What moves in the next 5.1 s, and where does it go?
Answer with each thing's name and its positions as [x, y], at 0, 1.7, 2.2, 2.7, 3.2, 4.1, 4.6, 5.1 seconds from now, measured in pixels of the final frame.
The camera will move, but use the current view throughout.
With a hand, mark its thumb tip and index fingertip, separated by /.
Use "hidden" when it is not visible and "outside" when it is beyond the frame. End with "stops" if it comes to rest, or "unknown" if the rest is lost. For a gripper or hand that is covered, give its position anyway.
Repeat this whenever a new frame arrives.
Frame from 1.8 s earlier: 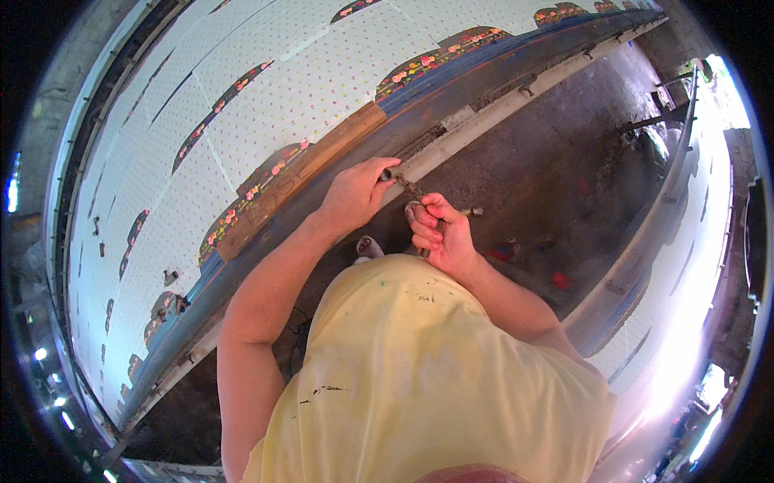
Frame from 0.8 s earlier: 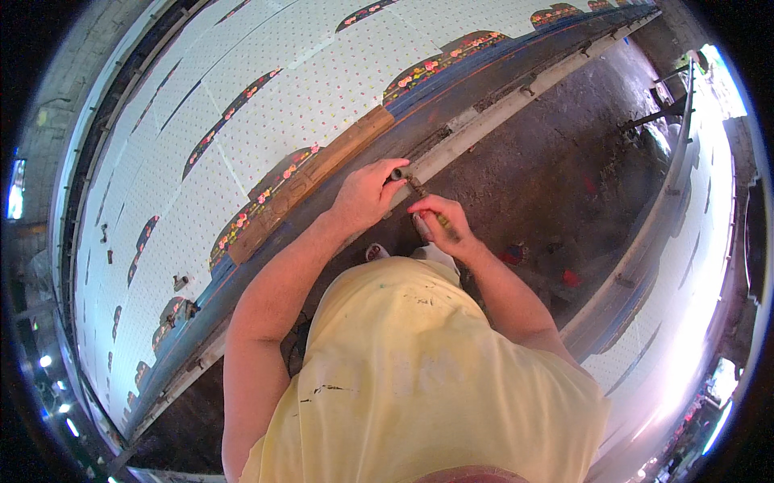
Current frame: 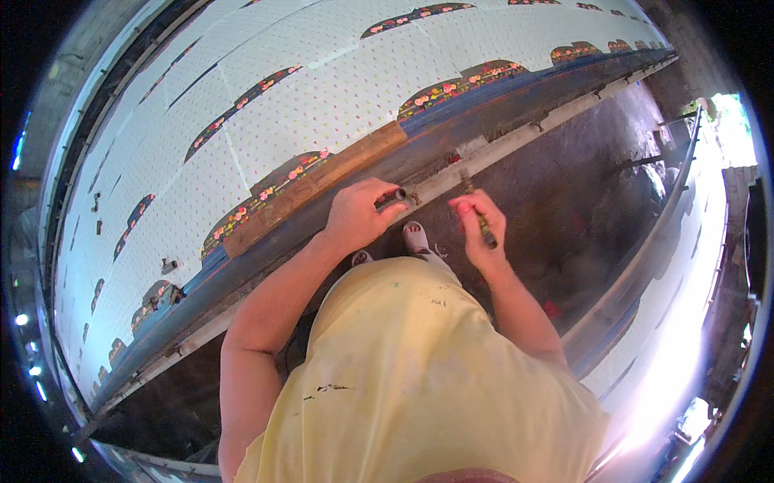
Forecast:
metal T-handle wrench: [476, 210] [459, 199] [516, 167] [526, 148] [502, 159] [503, 175] [490, 195] [494, 193]
wooden plank: [314, 182] [314, 182] [354, 164] [385, 192] stops
metal rail stopper: [392, 199] [442, 200] [512, 158] [510, 138] [481, 148] [475, 147] hidden hidden
left hand: [406, 209]/[399, 188] [427, 212]/[419, 186] [361, 185]/[353, 152] [396, 205]/[389, 173] [392, 213]/[388, 179] [464, 165]/[478, 127] [460, 158]/[472, 147] [464, 155]/[470, 146]
right hand: [464, 205]/[457, 202] [436, 209]/[441, 189] [492, 159]/[504, 142] [509, 140]/[507, 124] [484, 156]/[483, 138] [488, 160]/[487, 138] [488, 189]/[490, 181] [479, 185]/[479, 180]

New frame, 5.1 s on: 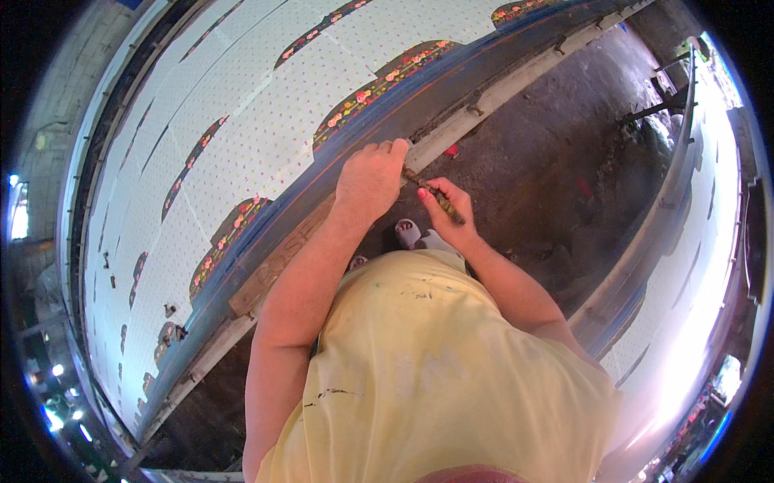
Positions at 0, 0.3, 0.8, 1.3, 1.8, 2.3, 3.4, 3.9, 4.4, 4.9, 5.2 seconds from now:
metal T-handle wrench: [438, 198] [438, 201] [435, 206] [435, 209] [434, 198] [432, 201] [437, 196] [455, 200] [485, 175] [462, 188] [424, 216]
wooden plank: [306, 232] [305, 232] [308, 230] [308, 228] [306, 226] [305, 229] [304, 231] [299, 236] [313, 225] [342, 214] [177, 182]
left hand: [392, 167]/[395, 155] [389, 166]/[391, 157] [388, 168]/[395, 154] [389, 172]/[394, 157] [389, 170]/[393, 159] [390, 179]/[403, 146] [398, 179]/[402, 157] [380, 196]/[358, 179] [384, 196]/[360, 177] [395, 230]/[381, 201] [221, 186]/[181, 163]
right hand: [418, 193]/[419, 186] [434, 187]/[421, 194] [428, 197]/[426, 181] [428, 194]/[424, 181] [432, 189]/[416, 202] [426, 199]/[433, 190] [422, 189]/[423, 213] [443, 188]/[434, 200] [467, 163]/[458, 158] [447, 187]/[438, 184] [403, 218]/[392, 218]

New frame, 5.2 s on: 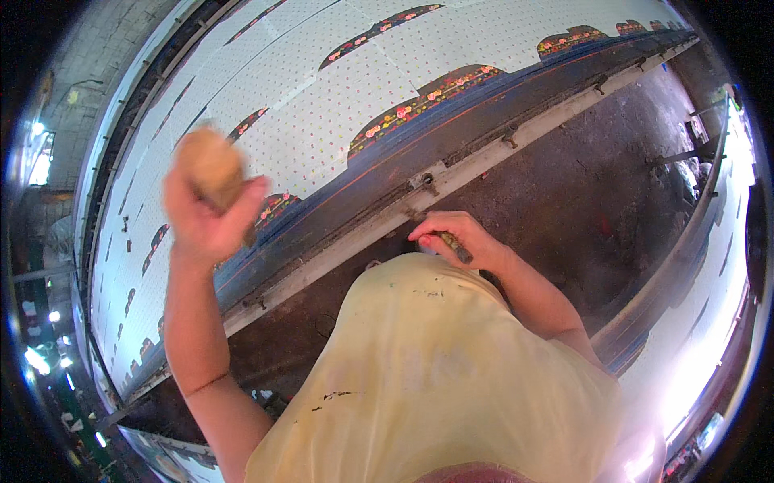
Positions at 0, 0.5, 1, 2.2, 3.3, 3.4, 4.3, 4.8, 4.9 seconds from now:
metal T-handle wrench: [447, 239] [427, 205] [391, 242] [386, 273] [472, 225] [505, 208] [593, 146] [576, 157] [562, 174]
wooden plank: [218, 175] [159, 270] [270, 208] [291, 194] [394, 124] [435, 107] [570, 71] [466, 1] [462, 21]
bunch of metal rail stoppers: [188, 306] [188, 306] [188, 306] [168, 293] [274, 170] [339, 138] [480, 28] stops
left hand: [260, 186]/[224, 156] [99, 261]/[103, 222] [200, 223]/[197, 200] [176, 290]/[170, 290] [283, 176]/[274, 169] [346, 145]/[337, 136] [532, 67]/[522, 55] outside [471, 47]/[443, 18]
right hand: [427, 238]/[417, 236] [405, 223]/[394, 190] [369, 272]/[358, 234] [349, 273]/[368, 240] [430, 237]/[440, 202] [468, 219]/[479, 182] [571, 152]/[577, 129] [556, 150]/[548, 146] [545, 174]/[538, 174]

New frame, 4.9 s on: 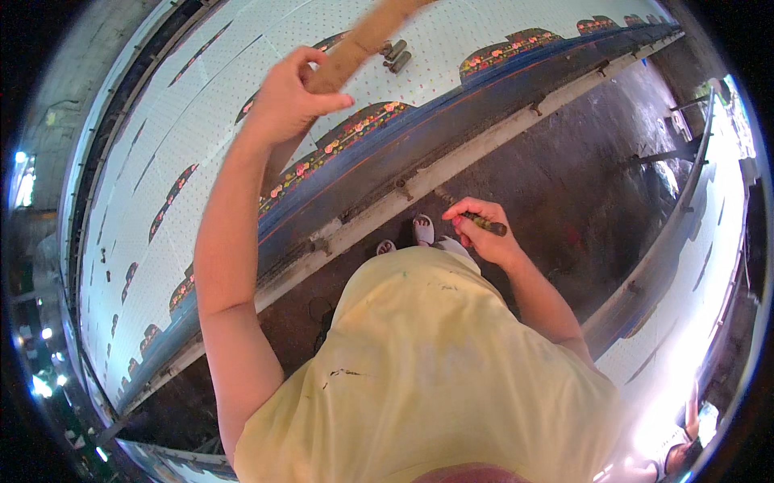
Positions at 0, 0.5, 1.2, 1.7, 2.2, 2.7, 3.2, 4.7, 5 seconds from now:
metal T-handle wrench: [474, 219] [438, 224] [426, 223] [428, 230] [459, 249] [509, 194] [546, 150] [536, 144] [548, 164]
wooden plank: [324, 80] [361, 125] stops
metal rail stopper: [403, 187] [403, 187] [399, 182] [396, 184] [427, 193] [438, 136] [478, 53] stops
metal rail stopper: [536, 109] [536, 109] [536, 109] [536, 109] [536, 109] [536, 109] [536, 109] [526, 106] [505, 90]
left hand: [349, 100]/[324, 67] [373, 138]/[381, 112] [397, 193]/[407, 176] [400, 191]/[409, 176] [430, 205]/[443, 184] [441, 148]/[447, 127] [473, 59]/[474, 47] [525, 117]/[525, 102] [510, 95]/[509, 81]
right hand: [453, 219]/[445, 221] [429, 227]/[421, 223] [419, 233]/[415, 226] [428, 239]/[422, 228] [445, 244]/[437, 237] [495, 193]/[491, 183] [536, 148]/[527, 142] [539, 157]/[533, 149] [536, 163]/[528, 154]

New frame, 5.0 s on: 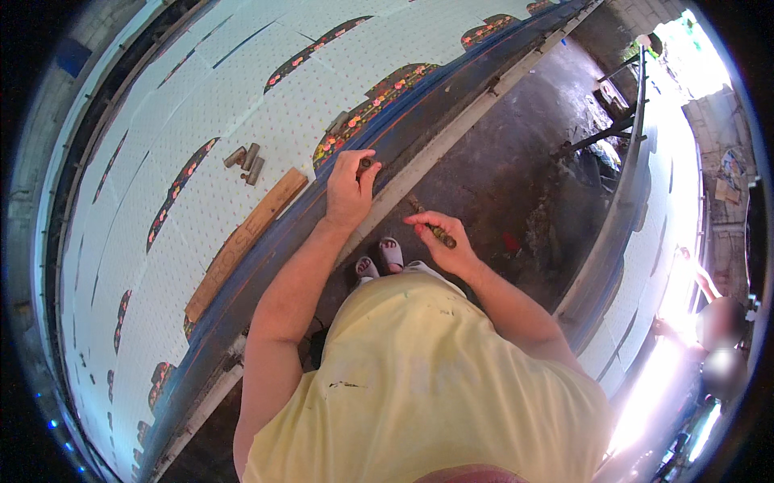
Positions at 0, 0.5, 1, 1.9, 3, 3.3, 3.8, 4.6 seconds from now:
metal T-handle wrench: [433, 227] [461, 212] [509, 133] [505, 125] [522, 142] [533, 139] [539, 116] [549, 78]
metal rail stopper: [364, 167] [381, 158] [375, 135] [366, 101] stops
metal rail stopper: [492, 88] [492, 88] [492, 88] [483, 90] [482, 82] [450, 50] [447, 37] [458, 25]
left hand: [375, 166]/[370, 150] [388, 164]/[379, 149] [369, 100]/[364, 79] [477, 115]/[474, 90] [480, 96]/[479, 84] [445, 63]/[441, 52] [439, 46]/[439, 37] [527, 64]/[524, 48]
right hand: [419, 230]/[408, 223] [445, 212]/[439, 207] [497, 130]/[489, 124] [498, 121]/[495, 116] [521, 148]/[512, 140] [528, 144]/[522, 136] [534, 116]/[529, 109] [545, 73]/[543, 68]

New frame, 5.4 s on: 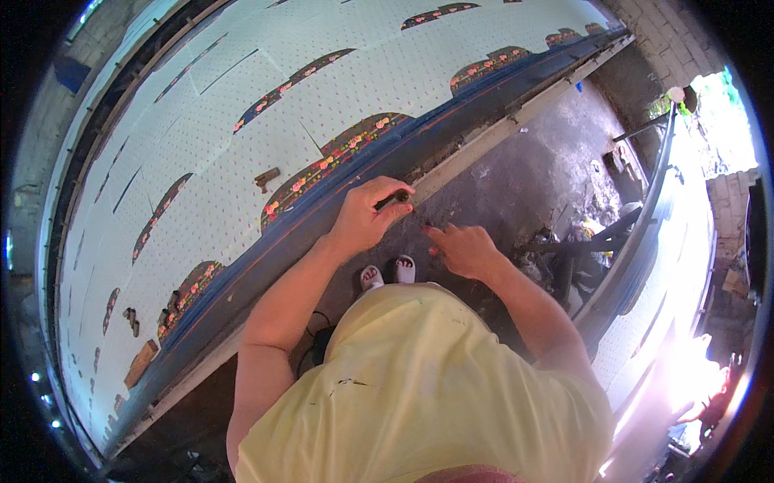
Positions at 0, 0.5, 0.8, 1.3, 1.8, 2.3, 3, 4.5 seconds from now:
metal T-handle wrench: [433, 235] [490, 223] [524, 167] [522, 156] [520, 156] [519, 153] [520, 154] [548, 180]
metal rail stopper: [393, 199] [381, 123] [402, 86] stops
metal rail stopper: [513, 118] [513, 118] [513, 118] [507, 112] [504, 114] [507, 113] [509, 113] [518, 89]
left hand: [405, 205]/[407, 187] [380, 131]/[380, 115] [394, 96]/[394, 81] [488, 136]/[489, 108] [494, 139]/[491, 114] [496, 138]/[495, 111] [497, 136]/[496, 109] [519, 101]/[513, 91]
right hand: [439, 251]/[434, 240] [481, 222]/[476, 216] [509, 164]/[502, 159] [515, 154]/[508, 148] [516, 152]/[509, 145] [520, 149]/[516, 142] [517, 147]/[512, 141] [544, 195]/[540, 185]

